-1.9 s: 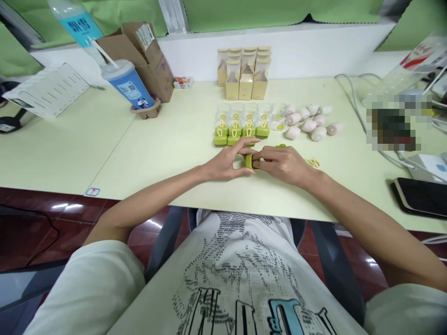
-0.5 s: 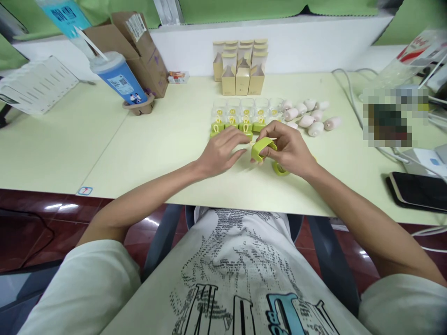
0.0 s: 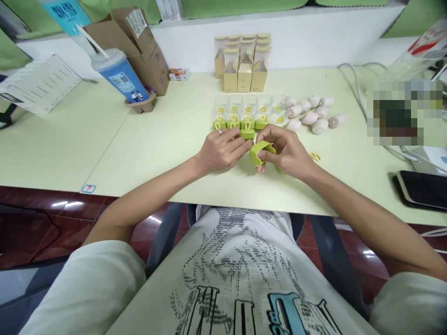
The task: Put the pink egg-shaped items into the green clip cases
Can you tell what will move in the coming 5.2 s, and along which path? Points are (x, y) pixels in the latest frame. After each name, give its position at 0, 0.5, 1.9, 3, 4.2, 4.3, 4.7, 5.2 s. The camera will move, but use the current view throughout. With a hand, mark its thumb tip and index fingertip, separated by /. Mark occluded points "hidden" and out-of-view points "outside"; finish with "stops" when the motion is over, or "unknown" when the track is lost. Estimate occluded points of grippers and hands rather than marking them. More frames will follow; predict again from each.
green clip case: (261, 152) (260, 143) (261, 135) stops
green clip case: (279, 143) (279, 143) (279, 143) (279, 143) (256, 143) (253, 141) (249, 137) (249, 147)
small yellow loop: (254, 140) hidden (262, 127) stops
small yellow loop: (314, 156) hidden hidden (308, 155) (264, 134) (258, 131) (256, 140) hidden
left hand: (248, 149)/(249, 148) (246, 143)/(244, 141) (218, 111)/(215, 114) (227, 124)/(228, 122) (256, 161)/(259, 125) (255, 156)/(259, 129) (252, 151)/(252, 128) (253, 161)/(259, 137)
right hand: (249, 161)/(258, 146) (249, 151)/(259, 137) (265, 141)/(266, 132) (307, 155)/(311, 147) (257, 138)/(256, 141) (260, 136)/(255, 140) (260, 140)/(251, 144) (257, 148)/(250, 155)

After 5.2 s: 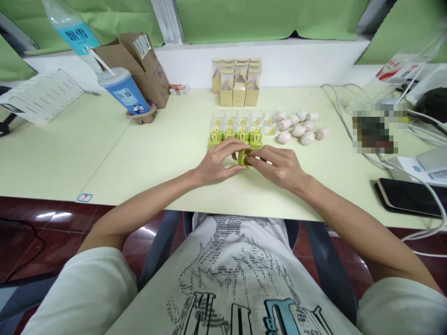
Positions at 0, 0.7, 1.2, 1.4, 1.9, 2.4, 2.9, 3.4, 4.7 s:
green clip case: (244, 157) (244, 159) (249, 156) (249, 156) (251, 162) (254, 158) (256, 156) (252, 164) (246, 159)
left hand: (248, 170)/(253, 148) (250, 176)/(256, 151) (248, 166)/(254, 143) (248, 165)/(255, 143) (247, 169)/(260, 147) (246, 163)/(247, 157) (245, 161)/(246, 152) (244, 163)/(242, 159) (233, 150)/(240, 153)
right hand: (252, 158)/(245, 164) (251, 161)/(244, 163) (246, 160)/(246, 150) (246, 162)/(248, 155) (243, 162)/(253, 152) (245, 164)/(251, 151) (248, 163)/(253, 150) (247, 172)/(249, 158) (253, 159)/(251, 158)

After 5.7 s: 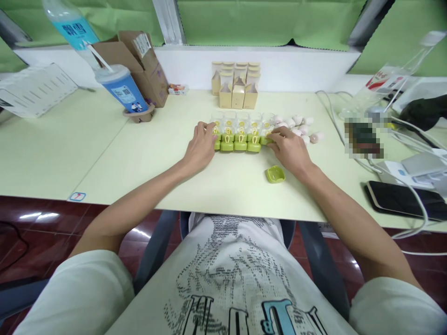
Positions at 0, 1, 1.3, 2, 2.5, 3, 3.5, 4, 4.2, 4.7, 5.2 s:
green clip case: (275, 174) (275, 174) (272, 172) (242, 168) (242, 162) (242, 158) (246, 158) (253, 158) (252, 154) (249, 165) (251, 168)
small yellow loop: hidden hidden (276, 162) (248, 157) (244, 162) hidden hidden hidden hidden (243, 158) hidden
left hand: (219, 134)/(217, 125) (231, 145)/(233, 143) (236, 155)/(238, 152) (246, 181)/(250, 155) (244, 170)/(251, 149) (247, 169)/(247, 147) (247, 167)/(249, 147) (243, 164)/(257, 148) (240, 158)/(249, 144) (241, 160)/(244, 158) (242, 165)/(243, 164)
right hand: (271, 144)/(265, 139) (279, 157)/(277, 157) (267, 168)/(270, 167) (250, 162)/(253, 158) (245, 164)/(242, 173) (249, 165)/(241, 167) (243, 163)/(241, 159) (244, 164)/(248, 155) (247, 159)/(246, 145) (243, 172)/(246, 158) (245, 176)/(247, 163)

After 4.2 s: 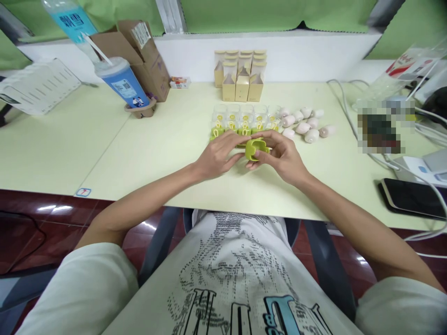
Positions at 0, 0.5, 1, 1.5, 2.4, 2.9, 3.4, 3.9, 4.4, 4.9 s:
green clip case: (256, 150) (251, 161) (254, 165) (258, 168) (279, 133) (274, 141) stops
small yellow loop: hidden (246, 154) hidden hidden hidden hidden (275, 133) stops
left hand: (244, 154)/(253, 139) (245, 155)/(248, 154) (245, 161)/(246, 160) (244, 160)/(244, 163) (226, 133)/(228, 123) (220, 123)/(216, 120) (222, 124)/(217, 121) (212, 116)/(211, 118) (207, 115)/(206, 118) (209, 117)/(205, 121)
right hand: (251, 155)/(250, 140) (246, 169)/(250, 154) (248, 173)/(251, 159) (253, 179)/(256, 163) (270, 141)/(267, 133) (275, 145)/(270, 142) (279, 143)/(270, 133) unknown

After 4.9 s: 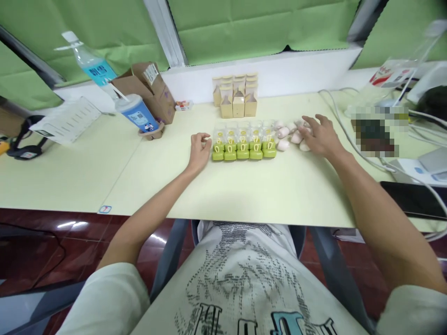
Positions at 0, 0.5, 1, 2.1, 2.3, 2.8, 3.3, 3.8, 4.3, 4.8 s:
green clip case: (256, 155) (256, 155) (256, 155) (256, 155) (256, 156) (258, 168) (260, 188) stops
green clip case: (269, 146) (269, 146) (269, 146) (269, 146) (268, 145) (272, 159) (276, 176) stops
green clip case: (270, 154) (270, 154) (270, 154) (270, 154) (270, 154) (273, 163) (278, 188) stops
green clip case: (218, 156) (218, 156) (218, 156) (218, 156) (221, 158) (220, 168) (213, 187) stops
green clip case: (230, 155) (230, 155) (230, 155) (230, 155) (231, 157) (232, 167) (230, 188) stops
green clip case: (243, 154) (243, 154) (243, 154) (243, 154) (243, 156) (244, 165) (242, 185) stops
green clip case: (219, 148) (219, 148) (219, 148) hidden hidden hidden (218, 176) (217, 174) (218, 149) (233, 146)
green clip case: (230, 148) (230, 148) (230, 148) (230, 148) (232, 149) (232, 158) (229, 176) stops
green clip case: (243, 147) (243, 147) (243, 147) (243, 147) (243, 148) (244, 156) (241, 175) stops
green clip case: (256, 147) (256, 147) (256, 147) (256, 147) (256, 147) (259, 158) (258, 176) stops
pink egg-shaped item: (279, 125) (279, 125) (301, 114) hidden hidden hidden hidden hidden (266, 144) (251, 151)
small yellow loop: (257, 147) (257, 147) (257, 147) (257, 147) (257, 149) (259, 160) (260, 180) stops
small yellow loop: (269, 139) (269, 139) (269, 139) hidden hidden hidden (275, 169) stops
left hand: (212, 135)/(209, 138) (213, 136)/(211, 139) (216, 149)/(221, 148) (235, 156)/(235, 145) (236, 156)/(236, 146) (238, 170)/(236, 156) (227, 183)/(229, 161) (224, 176)/(227, 169) (221, 146)/(226, 140) (240, 159)/(236, 137)
right hand: (301, 129)/(303, 119) (279, 126)/(274, 124) (307, 110)/(299, 109) (272, 141)/(266, 134) (260, 149)/(259, 140) (262, 167)/(259, 154) (271, 176)/(267, 160) (263, 161)/(251, 159) (260, 143)/(253, 140) (258, 150)/(249, 136)

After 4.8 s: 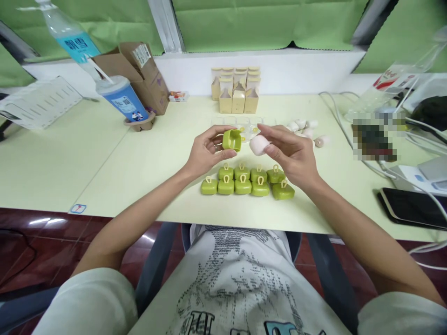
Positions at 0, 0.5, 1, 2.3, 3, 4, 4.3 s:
green clip case: (232, 140) (237, 152) (237, 153) (236, 153) (236, 153) (236, 152) (244, 142)
pink egg-shaped item: (259, 144) (251, 151) stops
left hand: (238, 156)/(234, 131) (248, 172)/(243, 142) (245, 175)/(244, 142) (245, 179)/(241, 141) (246, 177)/(242, 140) (245, 177)/(243, 138) (240, 168)/(241, 138)
right hand: (261, 146)/(250, 130) (256, 153)/(248, 145) (253, 161)/(247, 145) (254, 165)/(248, 143) (256, 162)/(249, 144) (248, 169)/(248, 145) (246, 163)/(232, 153)

